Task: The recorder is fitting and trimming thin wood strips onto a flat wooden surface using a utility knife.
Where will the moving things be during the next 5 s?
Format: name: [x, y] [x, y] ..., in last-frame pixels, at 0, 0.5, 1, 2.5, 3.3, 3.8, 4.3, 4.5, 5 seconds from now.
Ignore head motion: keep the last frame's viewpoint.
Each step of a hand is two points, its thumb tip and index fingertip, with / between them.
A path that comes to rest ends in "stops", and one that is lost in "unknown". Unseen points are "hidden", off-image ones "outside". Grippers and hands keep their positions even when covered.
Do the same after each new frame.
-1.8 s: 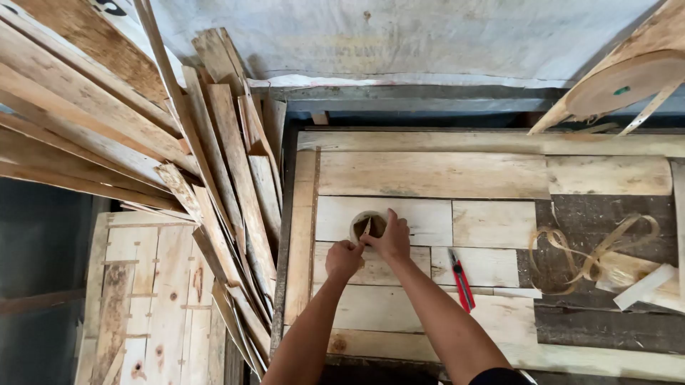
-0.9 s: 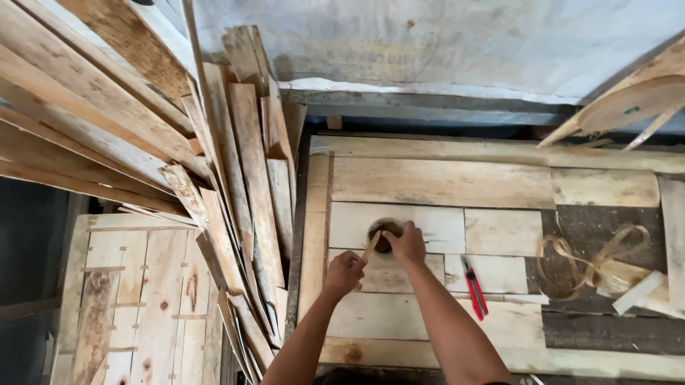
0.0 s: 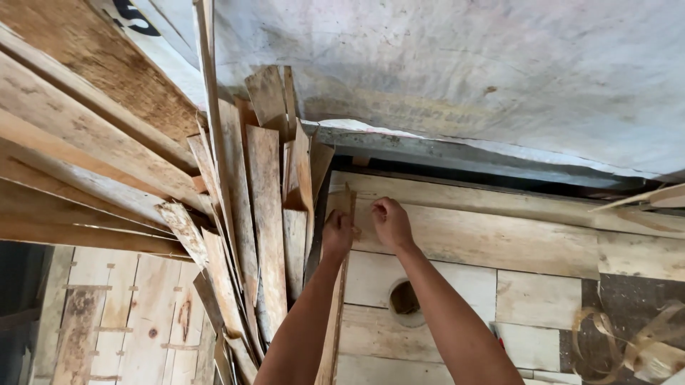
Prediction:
left hand: [344, 216]/[347, 218] [353, 222]/[348, 218] [344, 216]/[346, 217] [354, 223]/[348, 216] [354, 222]/[348, 219] [357, 224]/[353, 220] [357, 220]/[355, 218] [354, 222]/[350, 213] [352, 213]/[347, 211]
right hand: [374, 209]/[375, 206] [352, 189]/[352, 183] [348, 189]/[344, 189] [337, 184]/[343, 186] [337, 187]/[351, 181] [336, 191]/[352, 185] [338, 191]/[353, 185] [339, 195]/[352, 184] [337, 193]/[352, 177]

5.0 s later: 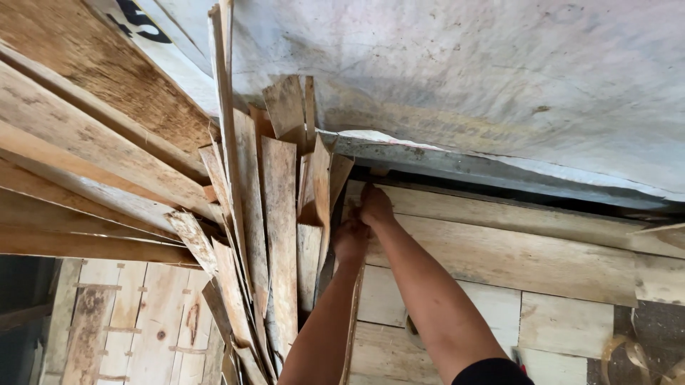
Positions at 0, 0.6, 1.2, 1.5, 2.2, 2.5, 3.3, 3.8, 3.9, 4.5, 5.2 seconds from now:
short strip of brown paper tape: [356, 215] [362, 252] [341, 280] [341, 280] [341, 280] [341, 280] [342, 277] [345, 274] [344, 274] [349, 252] [370, 253]
left hand: [364, 225]/[359, 223] [365, 274]/[352, 256] unknown
right hand: [351, 205]/[366, 189] [347, 213]/[365, 195] [346, 207]/[363, 194] [344, 209]/[361, 193] [345, 209]/[361, 194] [344, 209]/[361, 196] [348, 219]/[362, 198] [349, 213]/[363, 202] [350, 212]/[363, 202] [383, 204]/[379, 209] [379, 252]/[379, 253]

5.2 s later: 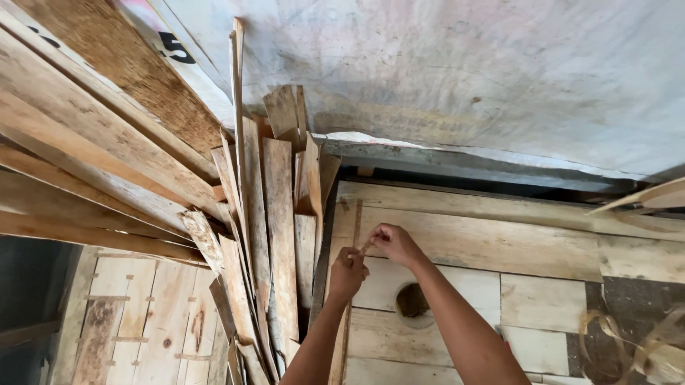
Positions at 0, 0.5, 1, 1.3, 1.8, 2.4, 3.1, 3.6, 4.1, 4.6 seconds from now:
short strip of brown paper tape: [365, 247] [398, 284] [400, 290] [399, 290] [395, 298] [389, 310] [390, 331] [376, 364] [350, 384] [343, 379]
left hand: [363, 253]/[362, 255] [393, 304]/[393, 310] [401, 316]/[395, 325] [405, 315]/[395, 329] [403, 317]/[394, 326] [401, 337]/[397, 346] [397, 366]/[397, 371] outside outside outside
right hand: [372, 239]/[372, 240] [411, 276]/[411, 270] [419, 300]/[431, 280] [402, 309]/[428, 284] [407, 301]/[431, 287] [433, 305]/[433, 299] [400, 346]/[402, 343] [378, 381]/[379, 376] outside outside

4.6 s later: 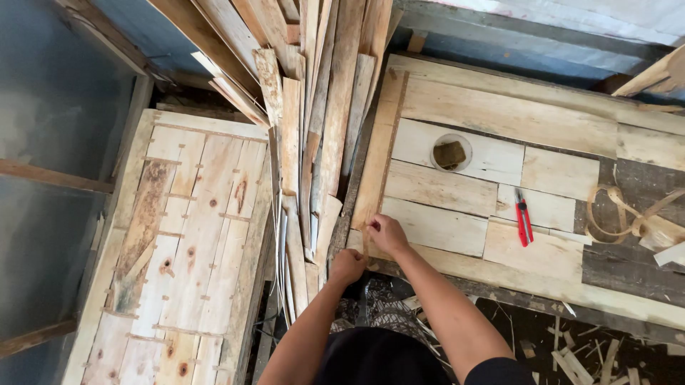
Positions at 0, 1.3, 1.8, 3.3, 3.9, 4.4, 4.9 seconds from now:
left hand: [366, 260]/[361, 262] [369, 258]/[364, 259] [367, 253]/[353, 257] [350, 232]/[338, 228] [352, 228]/[330, 223] stops

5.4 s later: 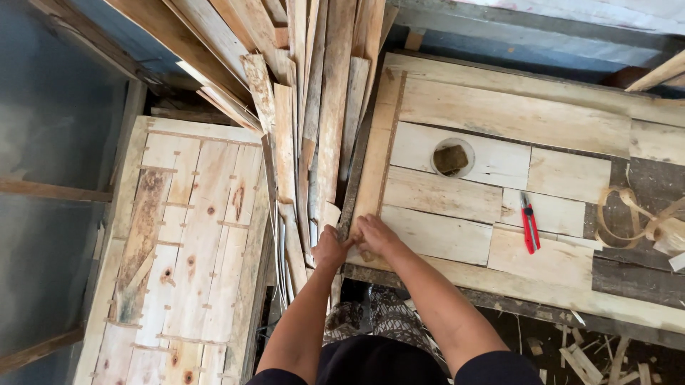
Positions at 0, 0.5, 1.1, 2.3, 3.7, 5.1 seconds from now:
short strip of brown paper tape: [362, 251] [363, 251] [364, 250] [364, 252] [348, 244] [377, 273]
left hand: [355, 239]/[335, 234] [353, 240]/[335, 234] [351, 241]/[331, 234] [391, 267]/[378, 265] [350, 245]/[345, 252] [383, 278]/[379, 278]
right hand: [361, 248]/[362, 230] [361, 249]/[363, 230] [362, 244]/[364, 234] [363, 240]/[365, 226] [357, 238]/[374, 235] [383, 268]/[385, 270]

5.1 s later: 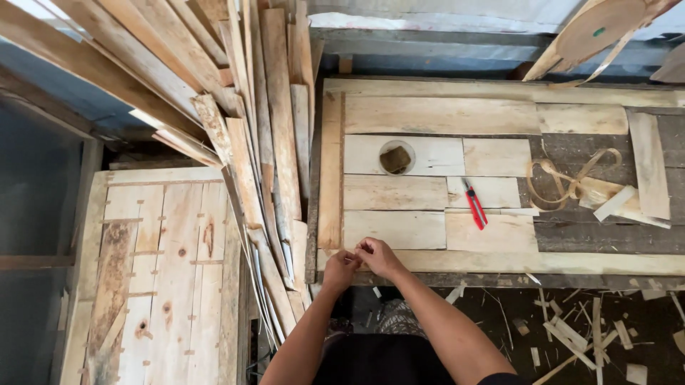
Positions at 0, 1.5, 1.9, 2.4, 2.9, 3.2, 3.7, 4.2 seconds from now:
short strip of brown paper tape: [352, 256] [392, 203] [384, 188] [394, 179] [429, 156] [435, 143] stops
left hand: [358, 260]/[355, 261] [393, 202]/[391, 205] [383, 189]/[382, 192] [392, 176]/[391, 177] [428, 155]/[424, 151] [432, 142]/[429, 140] stops
right hand: [356, 249]/[358, 251] [418, 208]/[417, 207] [406, 193]/[406, 191] [412, 175]/[415, 168] [442, 148]/[444, 140] [448, 127]/[448, 120] [439, 121]/[446, 101] [436, 123]/[445, 101]

